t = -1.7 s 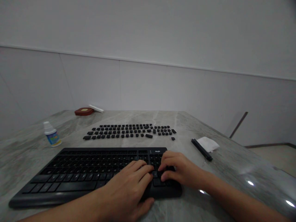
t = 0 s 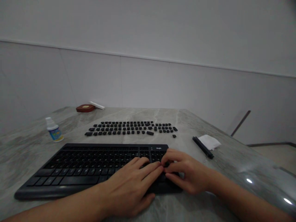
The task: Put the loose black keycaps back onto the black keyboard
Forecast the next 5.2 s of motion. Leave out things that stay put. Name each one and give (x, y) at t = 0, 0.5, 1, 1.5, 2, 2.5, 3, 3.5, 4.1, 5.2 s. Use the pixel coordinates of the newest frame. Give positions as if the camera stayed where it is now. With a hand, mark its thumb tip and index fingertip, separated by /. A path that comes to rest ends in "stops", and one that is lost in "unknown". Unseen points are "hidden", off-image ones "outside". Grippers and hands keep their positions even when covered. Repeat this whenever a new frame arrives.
small black keycap: (174, 136) (174, 136) (174, 136) (175, 137) (168, 144) (164, 155) (164, 163) (166, 166) (168, 171) (167, 170)
right hand: (168, 175)/(166, 180) (169, 177)/(170, 185) (167, 156)/(170, 163) (175, 139)/(172, 140) (167, 147)/(164, 142) (166, 160)/(161, 151) (166, 165)/(162, 164) (168, 170)/(169, 172) (168, 174)/(170, 175) (168, 172)/(170, 174)

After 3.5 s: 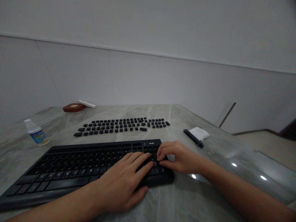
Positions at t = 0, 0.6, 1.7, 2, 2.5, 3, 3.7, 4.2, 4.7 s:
right hand: (160, 163)/(160, 165) (160, 167)/(162, 168) (159, 165)/(162, 167) (162, 166)/(165, 170) (159, 159)/(165, 167) (158, 162)/(164, 170) (162, 160)/(170, 165) (159, 165)/(158, 160) (160, 166)/(162, 168)

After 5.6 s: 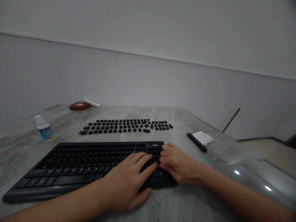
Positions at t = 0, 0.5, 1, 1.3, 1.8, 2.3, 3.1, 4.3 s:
right hand: (160, 166)/(166, 171) (167, 157)/(172, 164) (166, 168)/(164, 167) (165, 169)/(167, 168) (166, 168)/(170, 170) (164, 168)/(170, 170) (165, 169)/(169, 171) (160, 166)/(167, 173)

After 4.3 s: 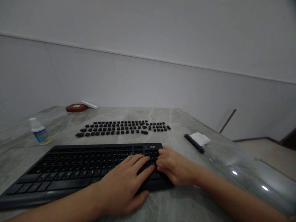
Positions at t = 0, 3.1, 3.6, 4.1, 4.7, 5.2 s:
black keyboard: (99, 169) (131, 167) (127, 168) (131, 168) (142, 156) (140, 157)
left hand: (143, 192)/(156, 168) (80, 154)/(67, 168) (78, 153)/(64, 170) (81, 159)/(61, 178) (89, 144)/(78, 160) (77, 138)/(82, 135)

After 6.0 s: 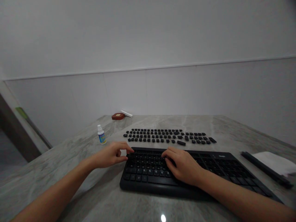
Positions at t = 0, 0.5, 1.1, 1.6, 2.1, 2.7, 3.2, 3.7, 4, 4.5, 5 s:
wide black keycap: (129, 155) (131, 162) stops
left hand: (128, 158)/(133, 154) (131, 164)/(134, 163) (130, 167)/(134, 167) (130, 167)/(133, 170) (129, 165)/(133, 166) (129, 165)/(131, 169) (132, 165)/(127, 173) (130, 166)/(123, 173) (130, 168)/(123, 172) (129, 146)/(126, 155) (126, 147)/(131, 140)

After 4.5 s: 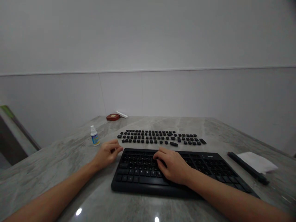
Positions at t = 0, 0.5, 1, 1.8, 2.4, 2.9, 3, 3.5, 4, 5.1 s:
small black keycap: (123, 141) (124, 141) (123, 141) (114, 148) (130, 158) (132, 165) stops
left hand: (122, 148)/(119, 156) (120, 148)/(125, 141) (121, 149)/(126, 145) (113, 150)/(116, 147) (129, 160)/(133, 157) (131, 167)/(137, 165) (131, 166)/(134, 165) (130, 162)/(137, 164) (131, 165)/(135, 163) (131, 167)/(129, 170)

